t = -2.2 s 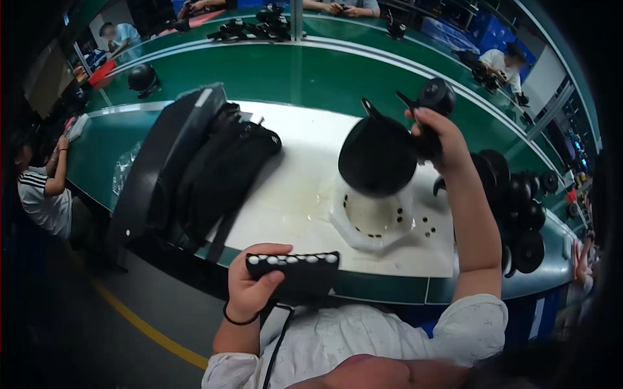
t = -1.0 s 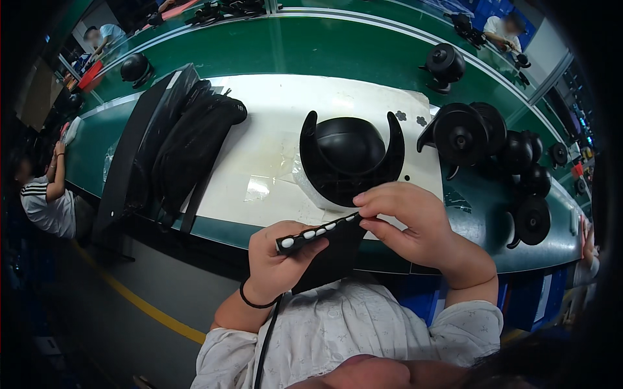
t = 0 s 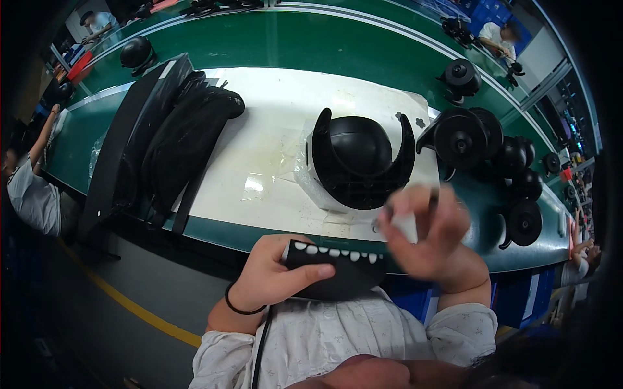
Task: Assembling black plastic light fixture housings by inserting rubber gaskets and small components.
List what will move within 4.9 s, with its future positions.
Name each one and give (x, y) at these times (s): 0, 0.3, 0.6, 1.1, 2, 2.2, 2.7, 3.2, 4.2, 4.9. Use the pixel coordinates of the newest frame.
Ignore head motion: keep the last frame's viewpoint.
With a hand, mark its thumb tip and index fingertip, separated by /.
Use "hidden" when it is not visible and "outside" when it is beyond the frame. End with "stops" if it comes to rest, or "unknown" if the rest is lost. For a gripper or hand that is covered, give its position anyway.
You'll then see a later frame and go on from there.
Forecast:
black sheet of adhesive pads: (337, 268) (337, 242) (348, 242) (353, 241) (352, 240) (352, 241) (353, 238) (353, 237) (348, 245) (342, 242)
left hand: (333, 269)/(328, 257) (335, 225)/(330, 216) (344, 216)/(350, 204) (349, 210)/(351, 202) (347, 210)/(349, 202) (349, 209)/(349, 203) (350, 213)/(346, 208) (353, 215)/(347, 204) (349, 241)/(336, 225) (348, 231)/(333, 219)
right hand: (385, 226)/(399, 206) (383, 188)/(385, 138) (380, 208)/(360, 187) (394, 202)/(420, 144) (396, 224)/(383, 193) (415, 184)/(424, 172) (410, 173)/(412, 169) (404, 220)/(420, 180) (385, 232)/(385, 225) (369, 199)/(395, 142)

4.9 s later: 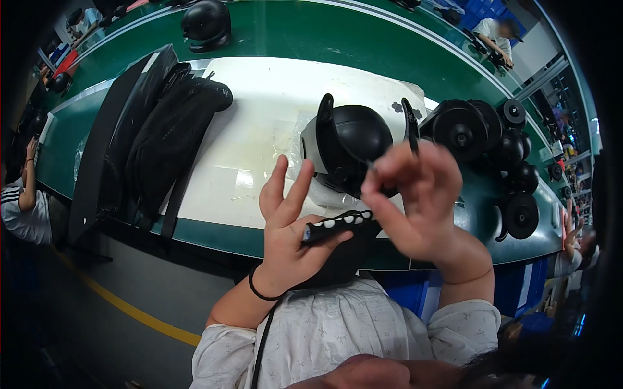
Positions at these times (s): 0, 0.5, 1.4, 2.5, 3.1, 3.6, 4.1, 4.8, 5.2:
black sheet of adhesive pads: (343, 245) (344, 241) (349, 240) hidden (325, 242) (271, 228) (269, 230) (339, 247) (340, 244)
black round housing with crescent base: (355, 147) (356, 144) (364, 152) (351, 158) (376, 127) (402, 45) (426, 57) stops
black round housing with crescent base: (206, 24) (206, 24) (206, 24) (206, 24) (206, 24) (206, 24) (308, 22) (364, 147) (364, 147)
right hand: (372, 202)/(409, 147) (365, 185)/(363, 143) (404, 124)/(416, 96) (409, 115)/(392, 114) (424, 73)/(411, 88) (364, 66)/(370, 65) (331, 22)/(334, 28) (412, 191)/(424, 136) (368, 237)/(363, 216)

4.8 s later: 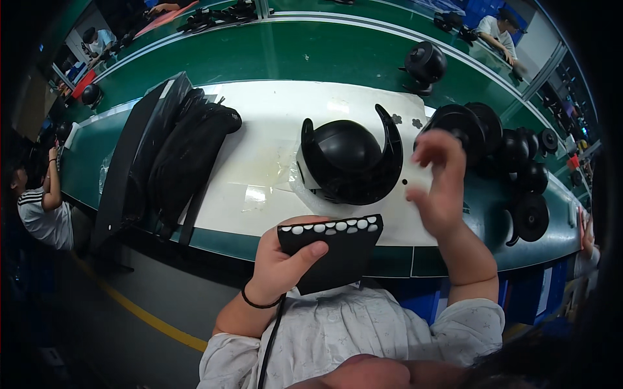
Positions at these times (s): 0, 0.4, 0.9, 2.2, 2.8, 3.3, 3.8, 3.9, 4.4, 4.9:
black sheet of adhesive pads: (334, 251) (335, 248) (333, 252) (348, 243) (356, 242) (355, 242) (356, 242) (356, 242) (350, 245) (347, 247)
left hand: (325, 250)/(326, 222) (327, 247)/(320, 231) (330, 245)/(319, 240) (339, 229)/(347, 211) (347, 227)/(353, 213) (344, 224)/(348, 214) (350, 220)/(345, 216) (350, 219)/(345, 216) (340, 225)/(352, 214) (340, 228)/(347, 218)
right hand: (398, 196)/(407, 144) (361, 242)/(354, 222) (368, 240)/(360, 232) (383, 213)/(342, 220) (385, 203)/(401, 157) (394, 217)/(395, 185) (405, 171)/(404, 168) (405, 172)/(403, 167) (382, 233)/(383, 205) (361, 243)/(369, 241)

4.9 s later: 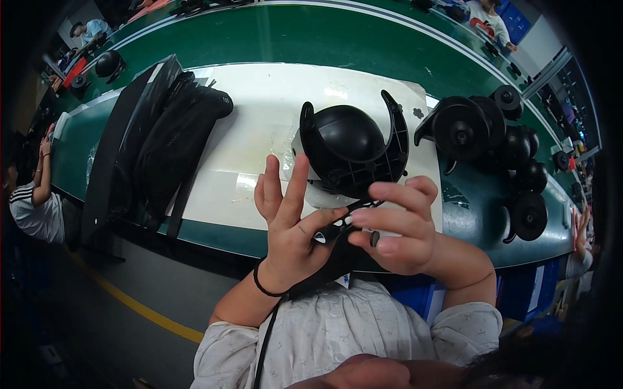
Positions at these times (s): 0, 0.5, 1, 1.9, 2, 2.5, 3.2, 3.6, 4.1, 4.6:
black sheet of adhesive pads: (343, 243) (341, 251) (340, 245) (344, 239) (343, 238) (342, 240) (340, 240) (322, 234) (311, 235) (307, 230)
black round housing with crescent base: (350, 149) (350, 149) (350, 149) (326, 151) (323, 149) (333, 145) (351, 137) (352, 120) (381, 34) (433, 47)
left hand: (334, 221)/(343, 211) (333, 222)/(336, 217) (330, 221)/(337, 213) (337, 220)/(340, 211) (337, 220)/(340, 211) (335, 220)/(337, 210) (328, 222)/(335, 209) (313, 220)/(312, 208) (305, 227)/(300, 217) (298, 216)/(290, 204)
right hand: (358, 239)/(367, 239) (351, 238)/(367, 241) (350, 238)/(343, 234) (335, 128)/(331, 55) (329, 129)/(322, 62) (386, 123)/(388, 102) (406, 122)/(402, 112) (399, 65)/(386, 74) (359, 62)/(364, 58) (437, 183)/(438, 164)

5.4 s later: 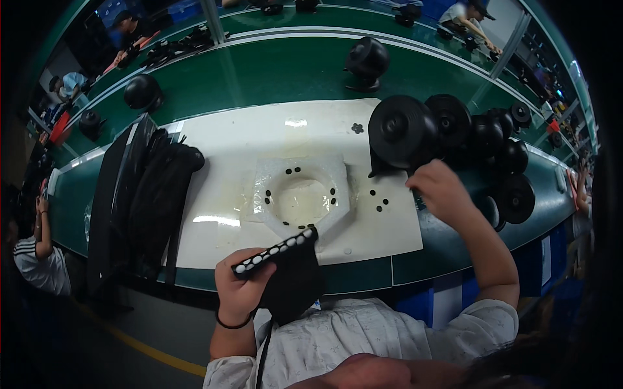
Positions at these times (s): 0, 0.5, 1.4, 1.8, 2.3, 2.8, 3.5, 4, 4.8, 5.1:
black sheet of adhesive pads: (286, 272) (312, 282) (311, 277) (305, 276) (308, 280) (315, 271) (322, 271) stops
black round housing with crescent base: (401, 134) (313, 188) (304, 193) stops
left hand: (271, 269)/(259, 257) (305, 285)/(299, 274) (304, 278)/(290, 262) (300, 271)/(286, 265) (308, 271)/(297, 268) (309, 259)/(299, 252) (315, 249)/(308, 242) stops
right hand: (422, 187)/(413, 181) (337, 127)/(326, 142) (333, 265)/(325, 248) (346, 259)/(339, 254) (327, 274)/(316, 278) (343, 213)/(348, 152) (349, 235)/(341, 198) (345, 236)/(352, 197) (365, 233)/(363, 212) (362, 197)/(361, 190)

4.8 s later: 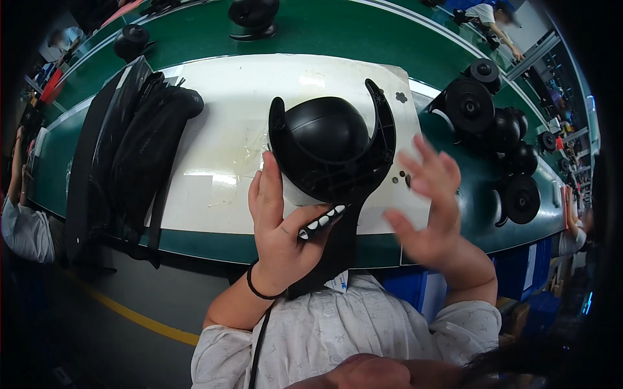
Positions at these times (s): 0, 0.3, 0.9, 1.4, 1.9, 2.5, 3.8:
left hand: (328, 216)/(325, 207) (331, 218)/(323, 211) (330, 223)/(315, 217) (338, 245)/(313, 237) (338, 245)/(314, 237) (339, 242)/(318, 225) (342, 235)/(316, 227)
right hand: (393, 205)/(401, 180) (394, 164)/(394, 156) (386, 221)/(407, 175) (373, 237)/(378, 230) (365, 259)/(369, 265) (337, 193)/(344, 132) (312, 128)/(299, 58)

